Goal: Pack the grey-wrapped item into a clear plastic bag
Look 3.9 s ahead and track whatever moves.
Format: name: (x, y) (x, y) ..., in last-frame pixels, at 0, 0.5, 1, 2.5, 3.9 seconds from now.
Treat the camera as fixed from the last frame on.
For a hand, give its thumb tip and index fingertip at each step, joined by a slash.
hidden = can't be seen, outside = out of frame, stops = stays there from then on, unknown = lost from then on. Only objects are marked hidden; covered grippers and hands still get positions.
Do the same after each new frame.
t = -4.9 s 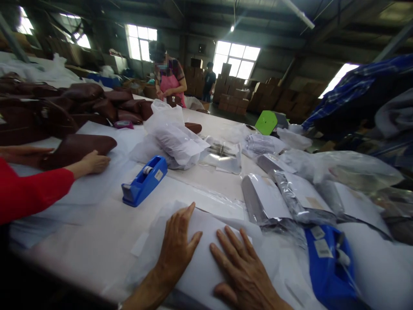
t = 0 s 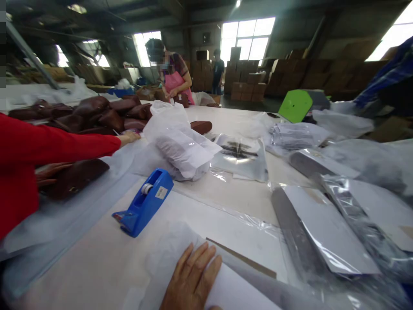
brown cardboard sheet with white back: (236, 293) (226, 276) hidden hidden (216, 282)
grey-wrapped item: (210, 280) (195, 266) hidden hidden (235, 272)
clear plastic bag: (223, 228) (223, 228) (223, 228) (225, 222) (246, 210)
left hand: outside/(219, 261) (212, 283)/(218, 262) unknown

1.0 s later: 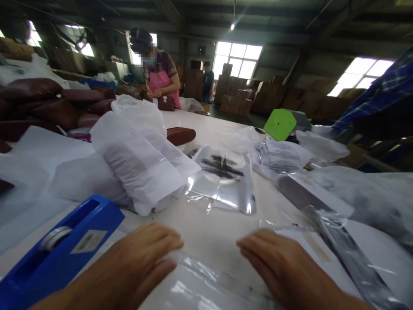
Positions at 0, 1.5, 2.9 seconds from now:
clear plastic bag: (206, 284) (195, 288) (227, 268)

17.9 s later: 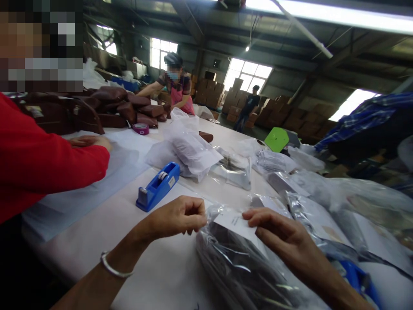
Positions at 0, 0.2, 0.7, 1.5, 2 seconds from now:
grey-wrapped item: (248, 267) (247, 262) (238, 253) (242, 258) (244, 258)
clear plastic bag: (248, 263) (247, 259) (239, 249) (243, 255) (244, 255)
white paper tag: (236, 223) (234, 227) (228, 238) (216, 221) (223, 211)
left hand: (206, 223)/(198, 223) (219, 209)/(220, 197) (217, 207)/(213, 212) (218, 195)/(216, 200) (223, 196)/(220, 202)
right hand: (257, 228)/(252, 228) (254, 244)/(250, 241) (244, 245)/(241, 247) (224, 216)/(223, 207) (218, 222)/(221, 221)

